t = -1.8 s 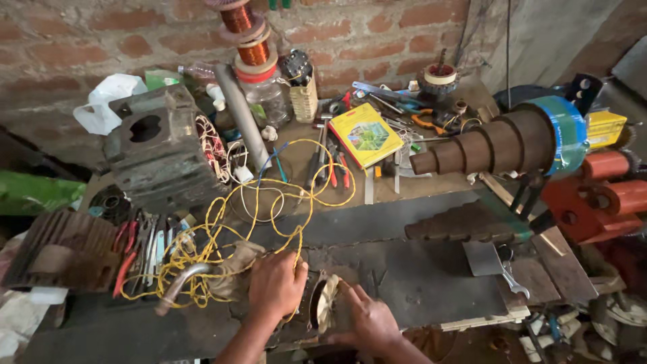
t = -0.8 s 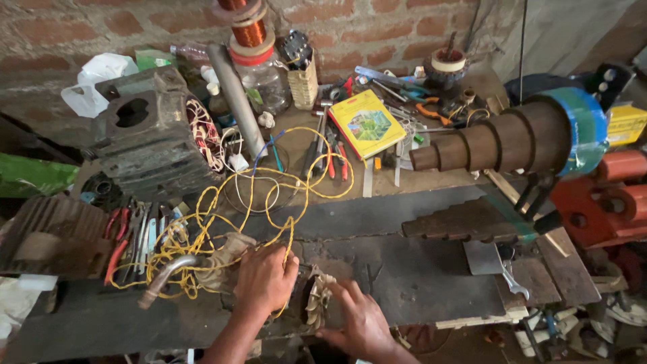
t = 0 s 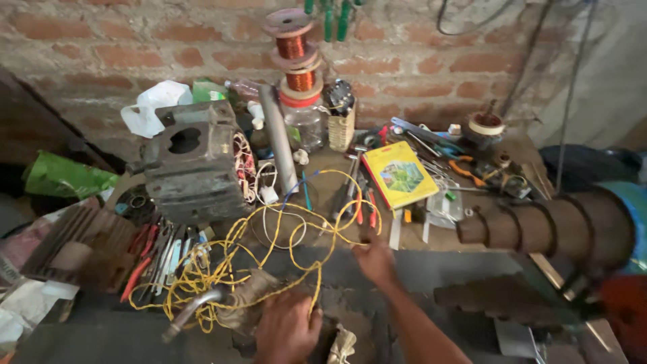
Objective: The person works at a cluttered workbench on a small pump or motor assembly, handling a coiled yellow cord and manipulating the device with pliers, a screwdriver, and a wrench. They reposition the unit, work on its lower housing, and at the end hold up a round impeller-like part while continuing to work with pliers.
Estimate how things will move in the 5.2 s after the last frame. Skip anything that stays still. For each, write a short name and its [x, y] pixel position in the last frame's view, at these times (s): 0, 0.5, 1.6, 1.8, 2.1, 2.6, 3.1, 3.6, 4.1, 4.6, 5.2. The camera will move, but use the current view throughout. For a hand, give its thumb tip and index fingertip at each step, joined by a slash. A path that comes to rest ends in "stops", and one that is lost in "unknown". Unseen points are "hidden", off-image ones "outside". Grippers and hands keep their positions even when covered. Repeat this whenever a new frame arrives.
small pump motor with bent pipe: [268, 313] [260, 295] [227, 319] [215, 322] [214, 319] [227, 316] [229, 313] [227, 316] [225, 317] [225, 324] [223, 325]
orange-red handled pliers: [365, 202] [357, 191] [351, 212] [338, 291] outside outside outside outside outside [363, 357] [363, 357]
left hand: [320, 311]/[312, 308] [303, 304]/[296, 295] [275, 317]/[268, 319] [270, 322]/[261, 317] [261, 339]/[278, 321] [273, 338]/[279, 338] [274, 340]/[280, 335] [271, 343]/[282, 340] [271, 344]/[276, 335] [273, 344]/[276, 333] [283, 355]/[280, 328]
right hand: [352, 244]/[363, 231] [349, 193]/[350, 195] [334, 239]/[336, 235] [338, 329]/[316, 300] outside outside outside outside outside outside/[319, 345] outside

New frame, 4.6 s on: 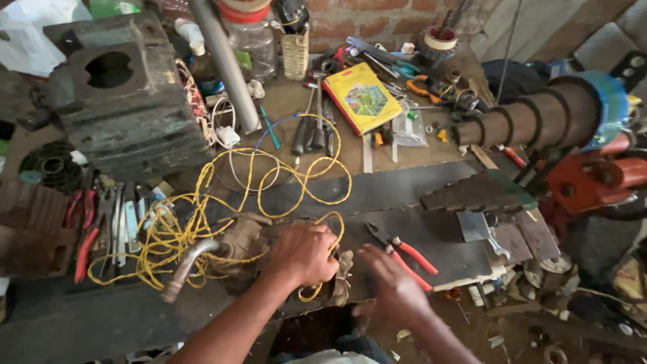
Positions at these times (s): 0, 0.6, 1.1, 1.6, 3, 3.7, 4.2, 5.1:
small pump motor with bent pipe: [271, 253] [273, 253] [277, 254] [269, 254] [268, 258] [286, 254] [294, 256] [321, 273]
orange-red handled pliers: [401, 255] [401, 255] [407, 252] [394, 253] [367, 284] [463, 276] [445, 267] [477, 266]
left hand: [329, 259]/[326, 250] [345, 265]/[331, 244] [342, 271]/[340, 239] [336, 277]/[328, 245] [316, 274]/[320, 253] [342, 275]/[343, 259] [365, 279]/[351, 261] [388, 276]/[364, 257]
right hand: [359, 310]/[366, 253] [361, 279]/[360, 279] [382, 293]/[390, 248] [406, 276]/[402, 246] [393, 308]/[394, 295] [527, 312]/[492, 286] [448, 293]/[445, 257] [447, 296]/[447, 270]

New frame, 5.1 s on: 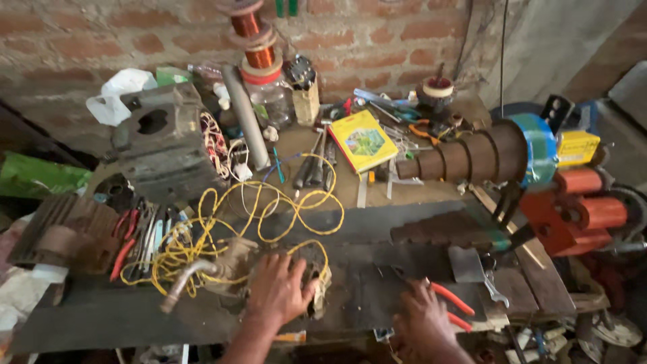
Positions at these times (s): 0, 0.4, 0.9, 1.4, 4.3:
small pump motor with bent pipe: [258, 273] [235, 260] [233, 261] [241, 264] hidden
orange-red handled pliers: [430, 293] [417, 290] stops
left hand: [318, 283]/[301, 265] [284, 268]/[277, 247] [279, 272]/[274, 256] [282, 275]/[281, 257] unknown
right hand: [400, 321]/[403, 296] [296, 318]/[317, 257] [291, 305]/[309, 257] [299, 312]/[312, 270] outside

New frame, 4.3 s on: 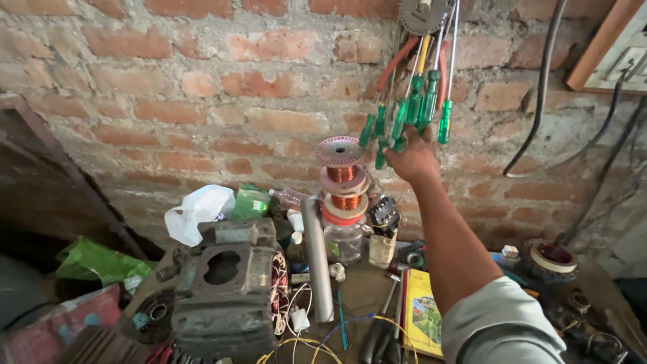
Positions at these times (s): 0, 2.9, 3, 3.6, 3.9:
long green-handled screwdriver: hidden [412, 282] [416, 293] outside outside
right hand: [383, 151]/[406, 119] [408, 286]/[416, 285] [410, 301]/[415, 293] outside outside

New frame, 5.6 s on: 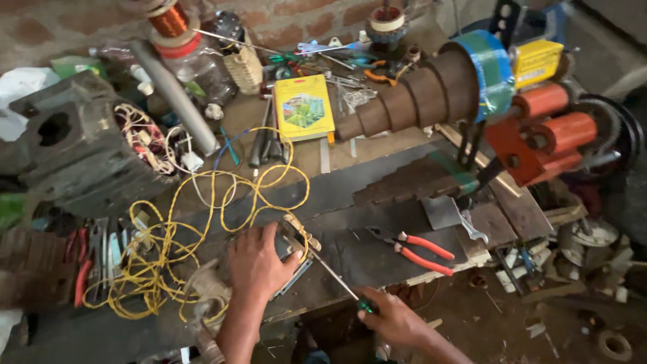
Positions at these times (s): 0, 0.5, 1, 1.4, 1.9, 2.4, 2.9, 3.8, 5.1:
small pump motor with bent pipe: [241, 271] [241, 281] [237, 276] [224, 280] stops
beige plastic fan impeller: [302, 233] [312, 216] stops
tangled yellow cord: [172, 243] [172, 243] [172, 243] [172, 243] [172, 243] [169, 252] [152, 246] [167, 263] [196, 202]
long green-handled screwdriver: [344, 283] [321, 272] [364, 293] [379, 234] [367, 223] stops
left hand: [297, 254]/[274, 222] [300, 244]/[270, 217] [288, 277]/[272, 235] [273, 283]/[239, 239] [269, 271]/[257, 249] [252, 335]/[254, 326] [104, 290]/[111, 283] [126, 293]/[120, 279] [204, 281]/[183, 259]
right hand: [359, 318]/[354, 289] [305, 295]/[312, 280] [366, 314]/[362, 291] [382, 260]/[384, 240] [315, 255]/[324, 243] [288, 288]/[288, 284] [244, 298]/[229, 272] [283, 247]/[281, 234] [331, 252]/[340, 225]

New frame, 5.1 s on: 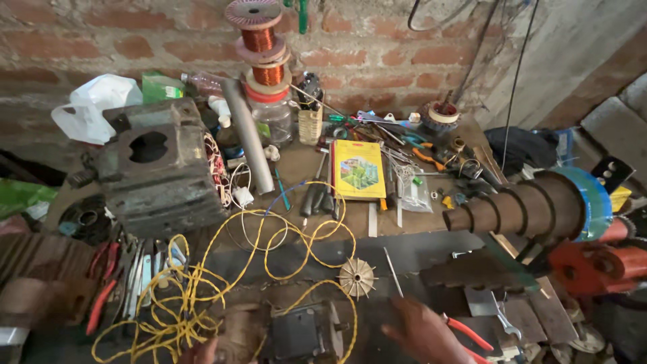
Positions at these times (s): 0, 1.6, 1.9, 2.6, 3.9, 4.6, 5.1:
silver ring wrench: hidden [408, 166] [366, 206] outside outside outside outside
right hand: [388, 329]/[397, 300] [401, 163]/[397, 173] [384, 235]/[385, 239] [457, 362]/[461, 353] outside outside outside

